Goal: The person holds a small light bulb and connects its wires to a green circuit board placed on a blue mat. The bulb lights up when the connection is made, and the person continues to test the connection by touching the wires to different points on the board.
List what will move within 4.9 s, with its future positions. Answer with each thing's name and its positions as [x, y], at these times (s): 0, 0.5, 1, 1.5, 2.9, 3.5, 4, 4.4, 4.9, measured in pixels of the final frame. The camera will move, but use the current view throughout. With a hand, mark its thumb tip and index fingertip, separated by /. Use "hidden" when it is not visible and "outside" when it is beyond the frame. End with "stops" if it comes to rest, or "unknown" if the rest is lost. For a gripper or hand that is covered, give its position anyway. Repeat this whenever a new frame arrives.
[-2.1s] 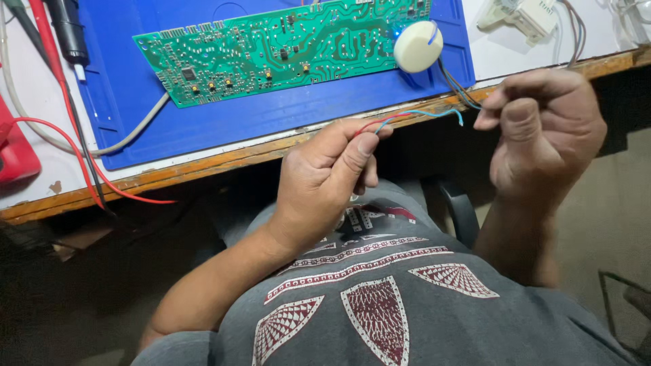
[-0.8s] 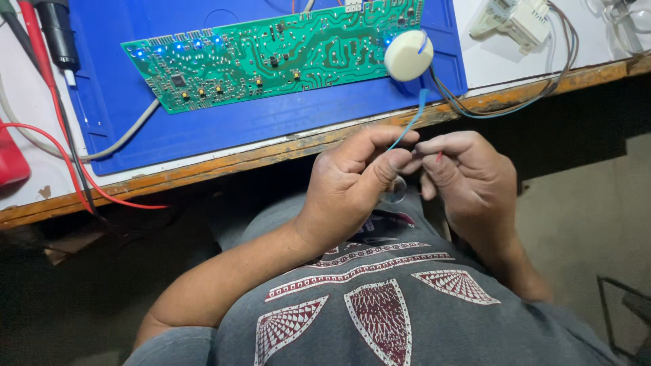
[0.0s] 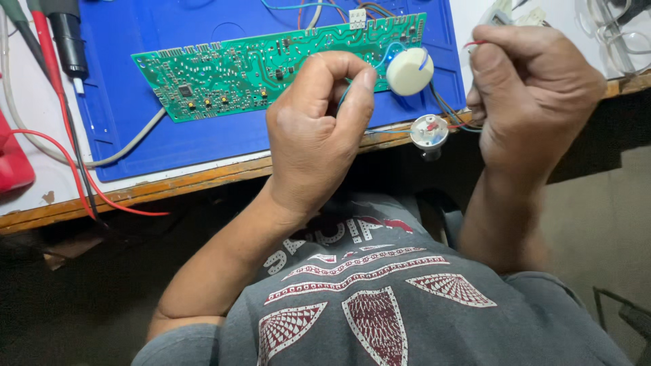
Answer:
left hand: [366, 77]/[366, 80] [382, 36]/[379, 53] [393, 34]/[388, 50] [386, 31]/[383, 53] [388, 36]/[382, 53] stops
right hand: [480, 38]/[482, 30] [458, 17]/[461, 18] [445, 20]/[457, 27] [444, 22]/[455, 30] [442, 17]/[453, 29] [445, 16]/[452, 34] [444, 17]/[453, 33] [444, 19]/[452, 33] [437, 18]/[448, 31]

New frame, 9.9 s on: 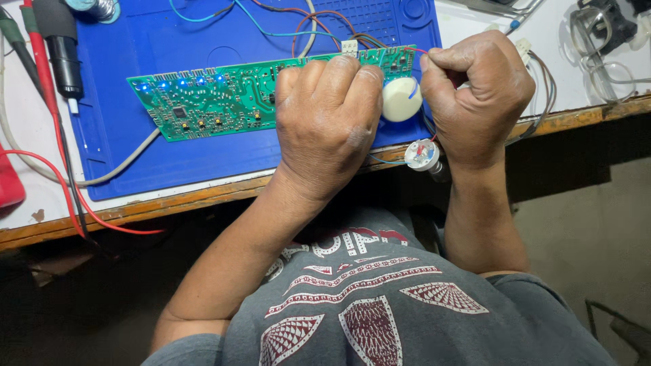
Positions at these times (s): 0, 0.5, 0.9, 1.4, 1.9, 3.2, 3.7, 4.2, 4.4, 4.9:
small light bulb with red and blue wires: [424, 158] [424, 158] [423, 158] [424, 158] [424, 158] [424, 161] [388, 186] [379, 187] [379, 187] [388, 188]
left hand: [366, 70]/[366, 96] [364, 69]/[363, 93] [361, 68]/[362, 94] [361, 67]/[362, 94] [363, 68]/[361, 95] [359, 68]/[365, 93] [361, 141]/[352, 145] [358, 145]/[349, 149] [359, 142]/[350, 145] [357, 120]/[350, 130]
right hand: [431, 49]/[437, 63] [430, 49]/[439, 61] [430, 48]/[437, 63] [429, 50]/[436, 66] [429, 51]/[436, 67] [445, 51]/[457, 59] [435, 103]/[443, 82] [385, 111]/[421, 86] [388, 112]/[420, 83] [447, 95]/[486, 64]

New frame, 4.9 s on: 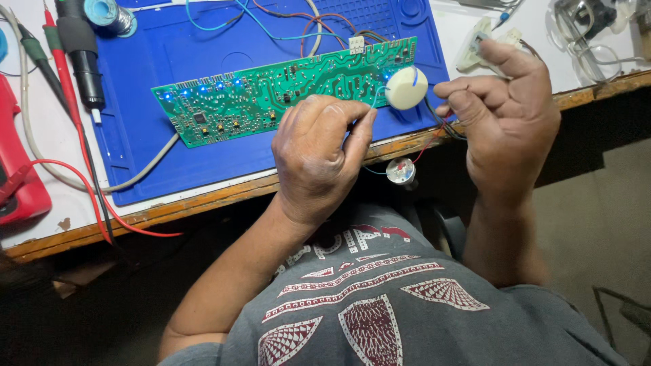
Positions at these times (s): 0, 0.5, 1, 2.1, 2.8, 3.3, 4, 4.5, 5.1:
small light bulb with red and blue wires: [402, 173] [415, 165] [430, 161] [448, 152] [443, 140] stops
left hand: [370, 109]/[364, 118] [386, 70]/[379, 82] [373, 61]/[376, 85] [410, 91]/[407, 95] [370, 58]/[378, 73] [366, 62]/[374, 79] stops
right hand: [451, 81]/[485, 50] [457, 75]/[436, 71] [426, 47]/[436, 42] [442, 101]/[449, 98] [428, 54]/[436, 56] [430, 55]/[436, 57] [430, 51]/[436, 53] stops

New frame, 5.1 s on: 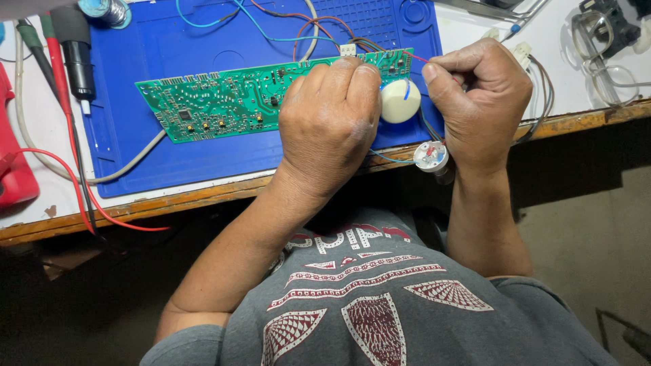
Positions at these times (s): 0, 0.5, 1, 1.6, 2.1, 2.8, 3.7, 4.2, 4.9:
left hand: [358, 72]/[364, 92] [358, 72]/[363, 93] [354, 73]/[362, 93] [359, 70]/[365, 97] [359, 71]/[363, 97] [359, 72]/[363, 99] [360, 74]/[364, 99] [359, 75]/[365, 99] [341, 128]/[339, 142]
right hand: [431, 62]/[435, 65] [432, 61]/[437, 65] [433, 60]/[434, 68] [429, 62]/[434, 68] [431, 61]/[435, 66] [431, 67]/[435, 77] [425, 70]/[427, 74] [433, 65]/[441, 74] [433, 74]/[440, 79]

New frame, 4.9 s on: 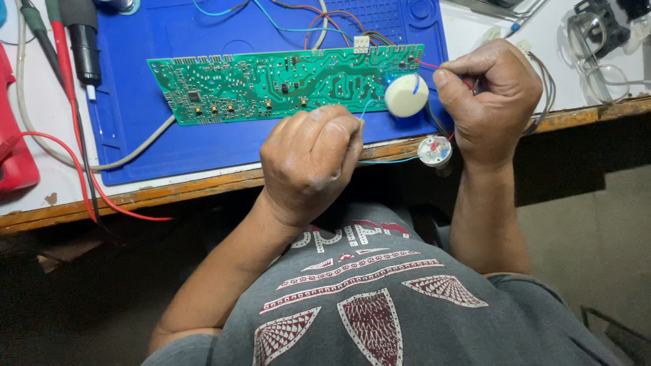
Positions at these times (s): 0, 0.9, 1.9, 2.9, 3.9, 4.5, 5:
left hand: [353, 115]/[351, 129] [390, 52]/[392, 68] [401, 56]/[393, 68] stops

